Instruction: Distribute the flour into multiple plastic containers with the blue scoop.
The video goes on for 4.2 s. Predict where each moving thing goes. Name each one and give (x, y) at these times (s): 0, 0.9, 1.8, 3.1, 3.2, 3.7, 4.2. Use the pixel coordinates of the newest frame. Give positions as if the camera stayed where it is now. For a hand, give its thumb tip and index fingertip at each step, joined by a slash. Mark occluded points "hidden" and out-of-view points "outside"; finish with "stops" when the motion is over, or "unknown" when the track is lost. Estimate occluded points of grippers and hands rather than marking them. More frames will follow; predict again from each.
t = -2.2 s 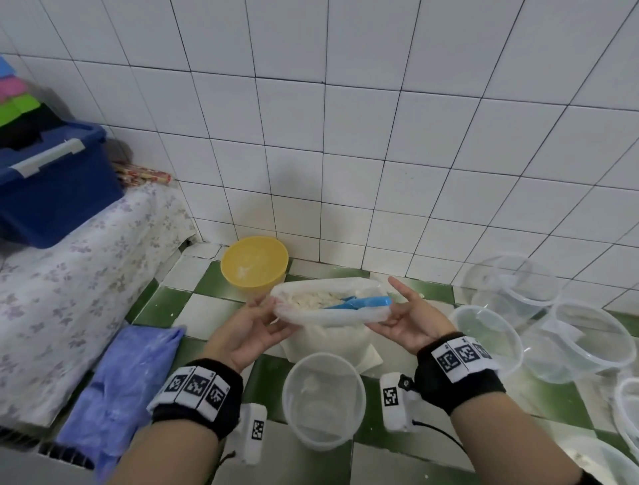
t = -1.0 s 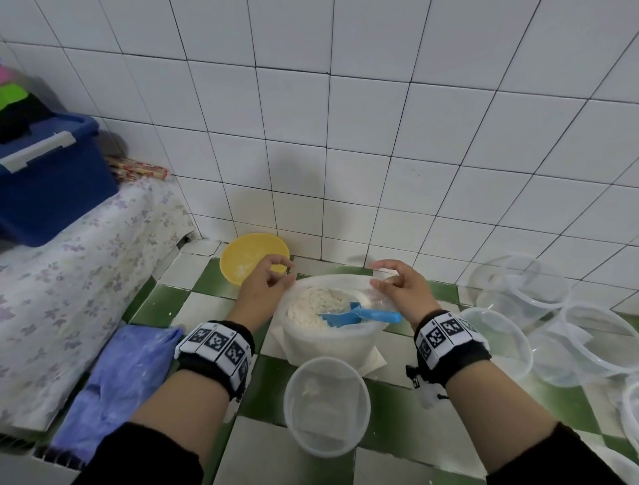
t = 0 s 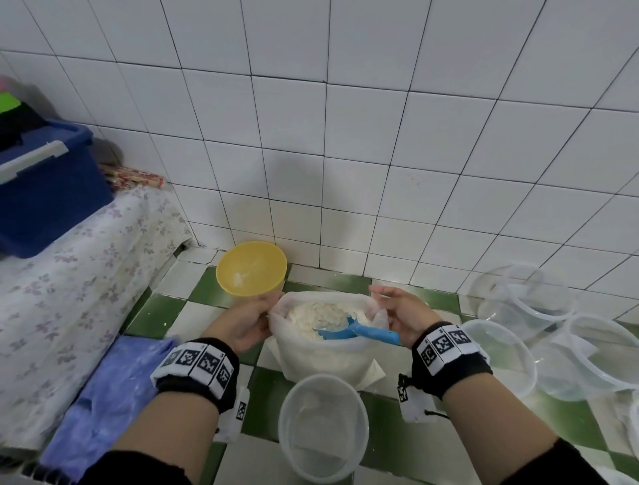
blue plastic scoop: (355, 330) (355, 330) (349, 345) (349, 346) (351, 346) (355, 349) (345, 439)
left hand: (281, 299)/(290, 298) (277, 342)/(263, 327) (291, 331)/(282, 304) (298, 355)/(287, 317) (299, 355)/(286, 316) (293, 362)/(278, 325) (293, 405)/(293, 394)
right hand: (376, 305)/(370, 296) (384, 346)/(386, 315) (356, 324)/(374, 324) (378, 339)/(372, 329) (379, 339)/(369, 329) (390, 330)/(375, 329) (388, 389)/(375, 396)

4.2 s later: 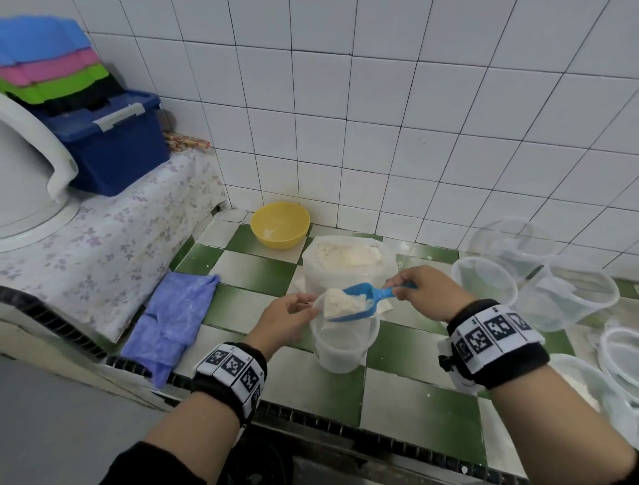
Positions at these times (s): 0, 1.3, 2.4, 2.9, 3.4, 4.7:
blue plastic scoop: (363, 299) (361, 313) (364, 264) (366, 262) (372, 256) (355, 278)
clear round plastic container: (342, 334) (345, 334) (348, 329) (348, 329) (349, 329) (323, 330)
left hand: (320, 307)/(318, 303) (318, 308)/(324, 301) (323, 298)/(328, 288) (324, 299)/(328, 289) (323, 302)/(329, 291) (292, 302)/(296, 290)
right hand: (395, 292)/(384, 297) (393, 311)/(387, 307) (387, 264)/(376, 267) (388, 267)/(382, 268) (406, 254)/(396, 257) (388, 268)/(379, 270)

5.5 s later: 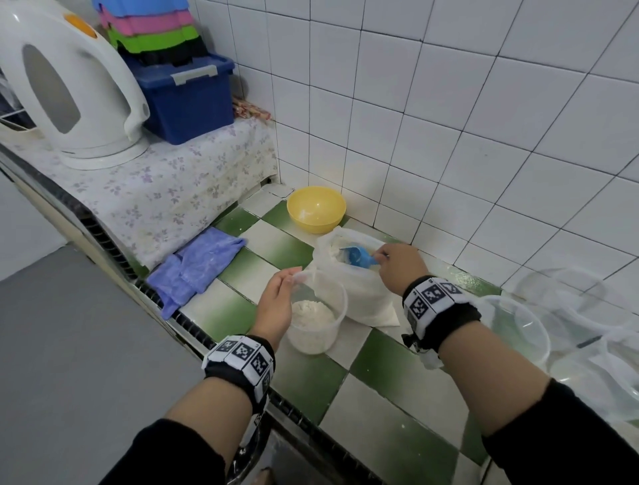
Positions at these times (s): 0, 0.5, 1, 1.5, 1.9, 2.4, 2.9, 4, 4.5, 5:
blue plastic scoop: (360, 257) (364, 257) (379, 257) (351, 298) (337, 307) (380, 257) (371, 249) (377, 252) (352, 294) (334, 295)
clear round plastic container: (315, 312) (317, 315) (323, 321) (324, 324) (325, 324) (320, 318) (319, 315) (321, 317) stops
left hand: (288, 277)/(302, 273) (291, 279)/(304, 276) (301, 284)/(312, 279) (302, 285)/(313, 281) (299, 287)/(311, 284) (296, 284)/(296, 276) (295, 283)/(299, 277) (297, 285)/(300, 280) (296, 288)/(299, 280) (295, 290)/(299, 281)
right hand: (382, 260)/(376, 264) (394, 260)/(387, 266) (417, 262)/(404, 265) (379, 285)/(371, 291) (370, 296)/(352, 287) (419, 255)/(407, 257) (395, 257)/(387, 247) (412, 252)/(403, 259) (381, 282)/(374, 291) (370, 296)/(357, 286)

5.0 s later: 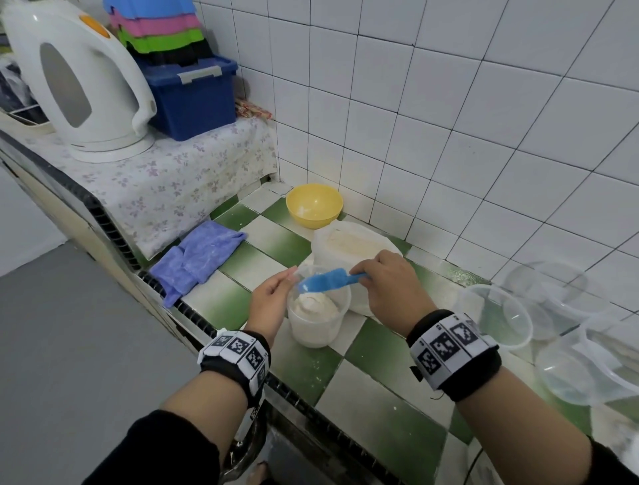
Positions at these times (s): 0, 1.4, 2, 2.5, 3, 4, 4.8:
blue plastic scoop: (330, 281) (370, 259) (372, 248) (350, 274) (338, 291) (378, 244) (362, 256)
right hand: (363, 281)/(352, 272) (393, 256)/(391, 260) (403, 247)/(396, 257) (378, 270)/(368, 277) (374, 291)/(362, 286) (403, 251)/(396, 244) (382, 250)/(380, 254)

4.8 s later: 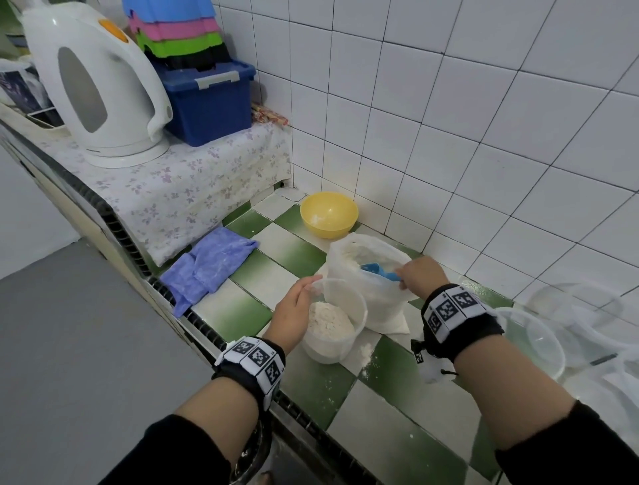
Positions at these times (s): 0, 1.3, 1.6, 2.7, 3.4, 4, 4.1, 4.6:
blue plastic scoop: (379, 272) (352, 305) (345, 310) (390, 265) (382, 274) (384, 270) stops
left hand: (306, 285)/(322, 279) (302, 297)/(317, 291) (302, 297)/(317, 291) (315, 287)/(325, 285) (314, 287)/(325, 284) (315, 286)/(324, 283) (315, 288)/(321, 285) (313, 294)/(318, 287)
right hand: (402, 267)/(398, 270) (378, 305)/(370, 304) (381, 315)/(367, 303) (412, 278)/(407, 269) (404, 272)/(402, 279) (407, 275)/(406, 285) (409, 273)/(409, 283) (426, 270)/(420, 280)

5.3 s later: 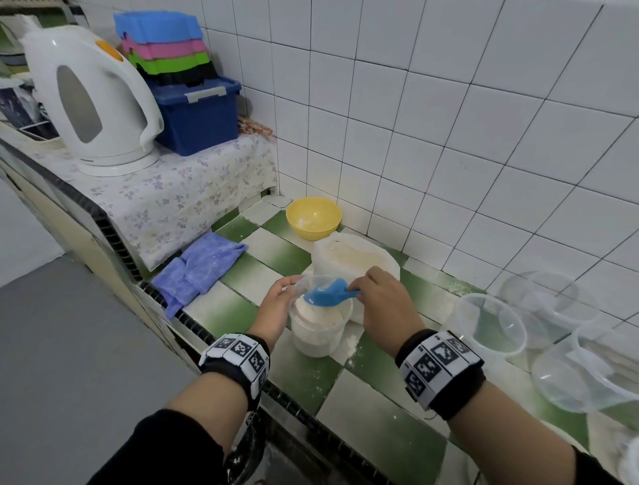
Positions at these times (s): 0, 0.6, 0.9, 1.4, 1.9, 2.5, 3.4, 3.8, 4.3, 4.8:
blue plastic scoop: (332, 294) (327, 306) (340, 274) (372, 251) (352, 259) (361, 266) (348, 289) (336, 292) (331, 303) (332, 306)
right hand: (364, 311)/(351, 298) (354, 303)/(339, 296) (377, 266)/(367, 270) (399, 260)/(390, 252) (370, 263)/(363, 259) (382, 265)/(380, 276) (375, 280)/(369, 292) (371, 307)/(356, 295) (360, 305)/(348, 301) (361, 296)/(349, 297)

